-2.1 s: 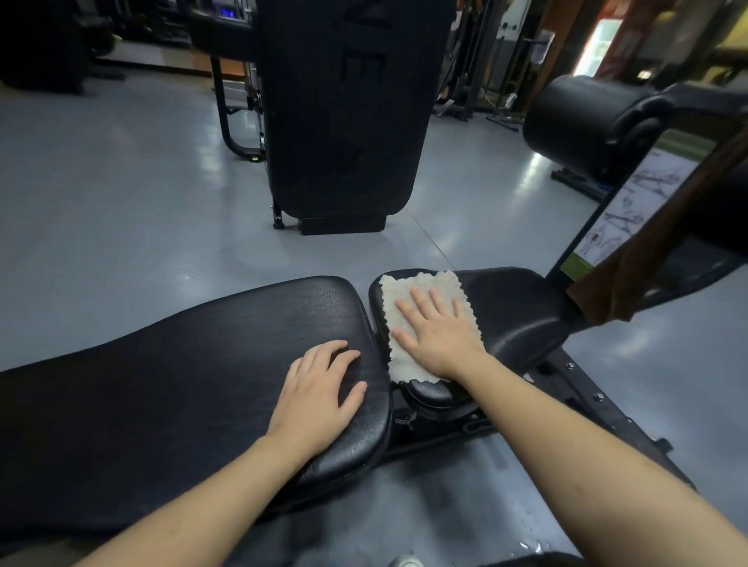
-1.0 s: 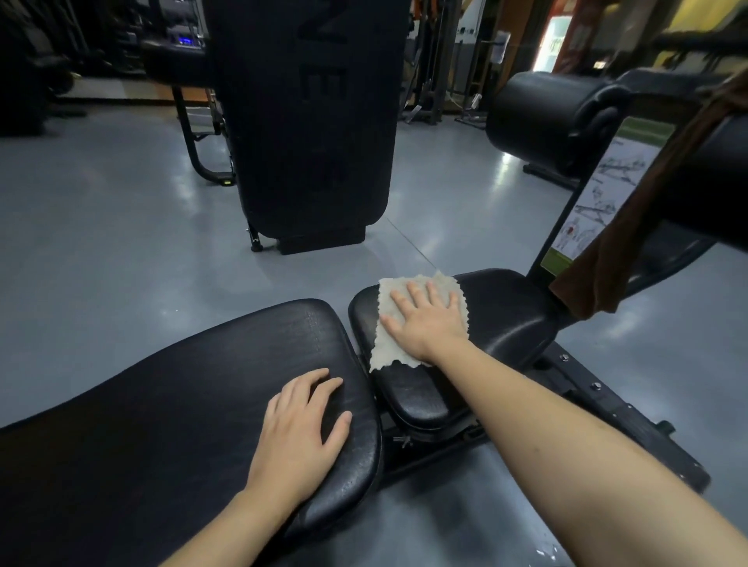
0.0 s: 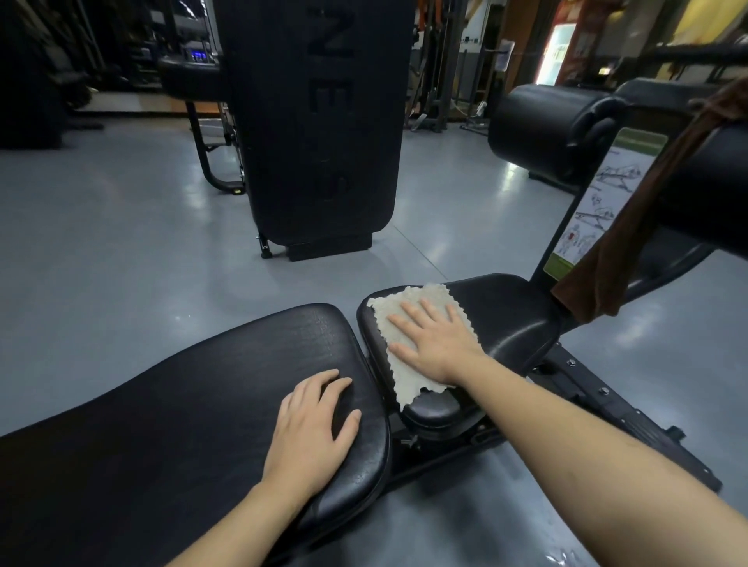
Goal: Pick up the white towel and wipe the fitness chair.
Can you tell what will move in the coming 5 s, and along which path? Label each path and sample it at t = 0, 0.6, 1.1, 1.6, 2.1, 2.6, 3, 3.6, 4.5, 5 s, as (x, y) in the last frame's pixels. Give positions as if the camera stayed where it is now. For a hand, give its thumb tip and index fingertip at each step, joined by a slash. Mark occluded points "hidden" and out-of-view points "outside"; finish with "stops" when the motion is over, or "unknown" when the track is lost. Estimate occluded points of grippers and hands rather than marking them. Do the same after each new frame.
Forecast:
white towel with scalloped edges: (422, 343) (467, 339) (477, 353) (509, 316) (458, 359) (493, 302) (480, 299) (399, 310) (453, 294) (385, 316)
right hand: (391, 341)/(392, 310) (430, 336)/(442, 306) (446, 346)/(452, 314) (480, 297)/(496, 278) (424, 359)/(428, 322) (463, 289)/(476, 274) (450, 280)/(459, 280) (375, 295)/(372, 290) (430, 275)/(442, 282) (357, 305)/(357, 303)

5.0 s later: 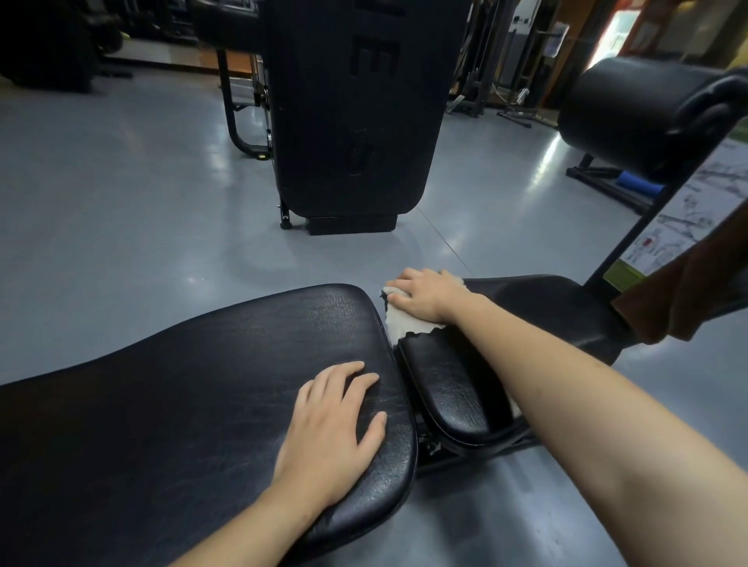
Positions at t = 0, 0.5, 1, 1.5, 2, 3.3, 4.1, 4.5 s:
white towel with scalloped edges: (417, 307) (422, 348) (459, 407) (457, 385) (480, 394) (521, 362) (570, 330) (570, 340)
right hand: (389, 292)/(386, 289) (404, 358)/(386, 344) (468, 461)/(441, 439) (451, 461)/(427, 377) (480, 470)/(451, 367) (540, 445)/(506, 336) (546, 319)/(582, 283) (563, 312)/(610, 305)

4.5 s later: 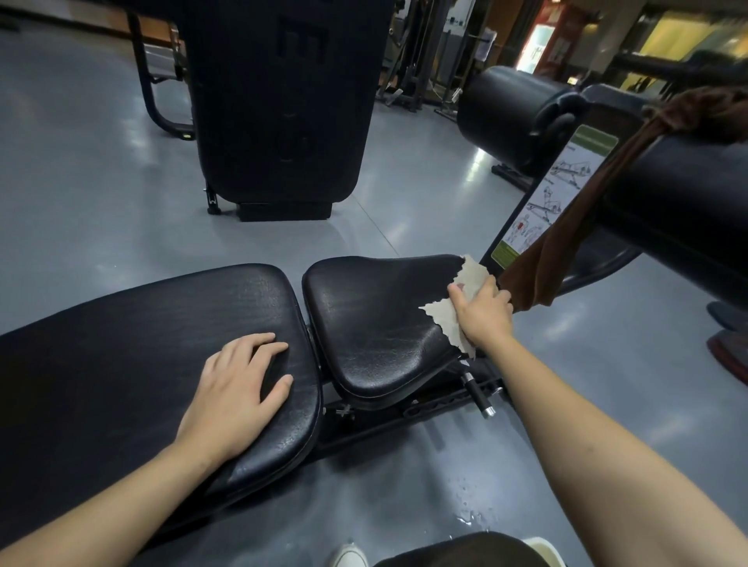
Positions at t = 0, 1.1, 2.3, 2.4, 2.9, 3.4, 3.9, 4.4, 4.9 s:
white towel with scalloped edges: (462, 309) (315, 374) (276, 396) (271, 394) (265, 395) (254, 417) (254, 378) (261, 320) (258, 303)
left hand: (285, 377)/(284, 350) (280, 380)/(282, 345) (210, 392)/(235, 358) (199, 398)/(226, 364) (161, 423)/(168, 390) (131, 454)/(141, 407) (137, 452)/(143, 411) stops
right hand: (454, 284)/(493, 279) (310, 351)/(275, 342) (240, 397)/(224, 372) (235, 399)/(225, 365) (221, 406)/(216, 357) (210, 445)/(206, 399) (205, 375)/(206, 334) (216, 309)/(223, 282) (216, 292)/(225, 268)

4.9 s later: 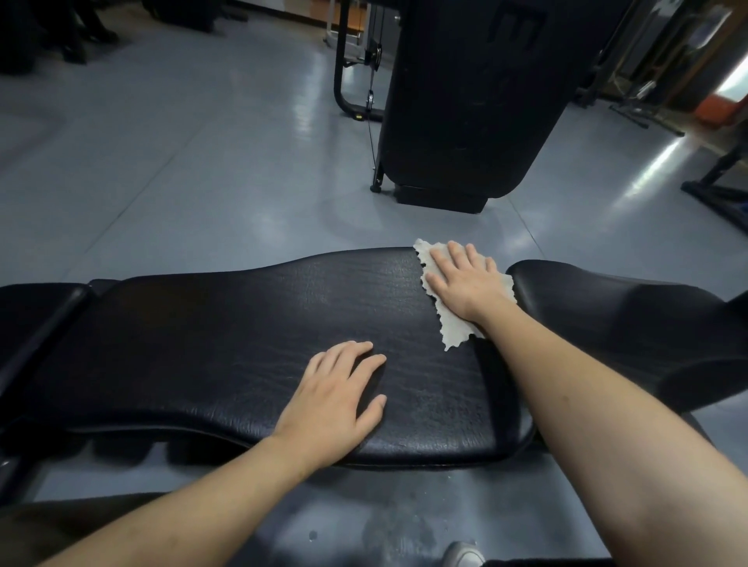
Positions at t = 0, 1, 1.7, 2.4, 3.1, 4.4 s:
white towel with scalloped edges: (463, 290) (464, 390) (456, 333) (448, 297) (440, 386) (414, 337)
right hand: (433, 270)/(437, 249) (418, 396)/(415, 343) (412, 320)/(410, 285) (407, 279)/(417, 254) (387, 385)/(384, 342) (369, 320)/(374, 289)

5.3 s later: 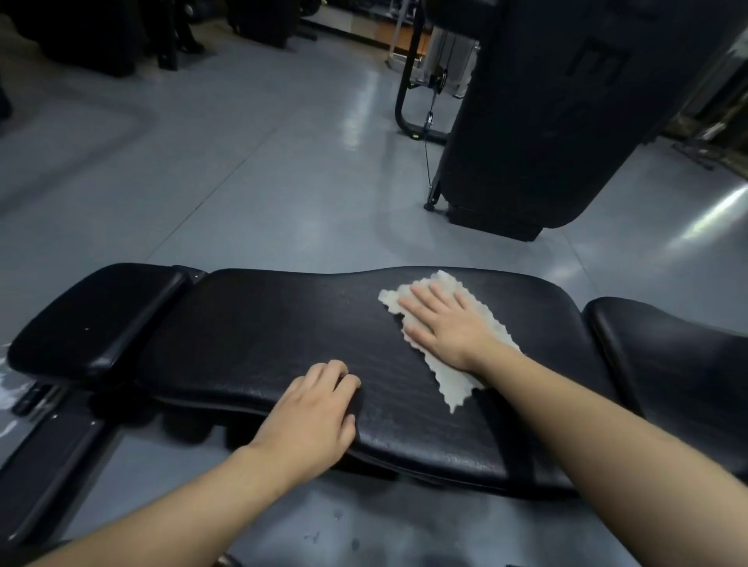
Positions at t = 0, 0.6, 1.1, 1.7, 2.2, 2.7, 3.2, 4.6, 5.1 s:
white towel with scalloped edges: (450, 336) (429, 354) (407, 400) (388, 317) (378, 324) (359, 397) (327, 332) (303, 384) (314, 379)
left hand: (351, 418)/(354, 392) (348, 421)/(353, 389) (322, 407)/(315, 364) (285, 387)/(276, 348) (287, 388)/(275, 351) (284, 394)/(276, 358) (281, 390)/(267, 348) (299, 367)/(296, 336) (348, 360)/(307, 328)
right hand: (410, 322)/(404, 293) (376, 342)/(378, 307) (356, 416)/(339, 370) (341, 307)/(349, 279) (329, 315)/(341, 284) (309, 412)/(287, 374) (282, 334)/(277, 302) (367, 343)/(366, 314) (394, 352)/(394, 312)

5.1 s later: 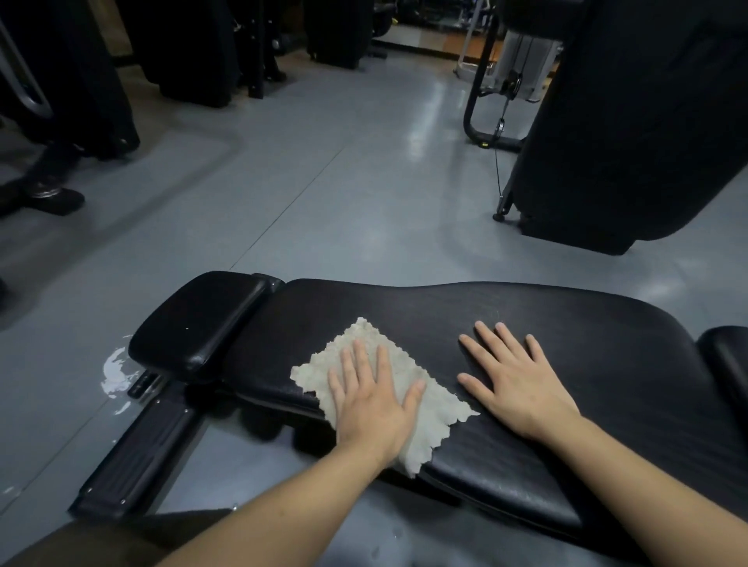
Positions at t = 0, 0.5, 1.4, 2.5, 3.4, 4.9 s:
white towel with scalloped edges: (382, 393) (371, 361) (327, 366) (314, 314) (299, 347) (353, 368)
left hand: (418, 378)/(376, 340) (407, 352)/(389, 312) (357, 361)/(345, 325) (342, 294)/(323, 278) (328, 337)/(331, 311) (379, 367)/(390, 336)
right hand: (466, 373)/(465, 330) (464, 373)/(464, 329) (421, 380)/(420, 333) (407, 388)/(418, 356) (409, 393)/(422, 368) (407, 383)/(411, 339)

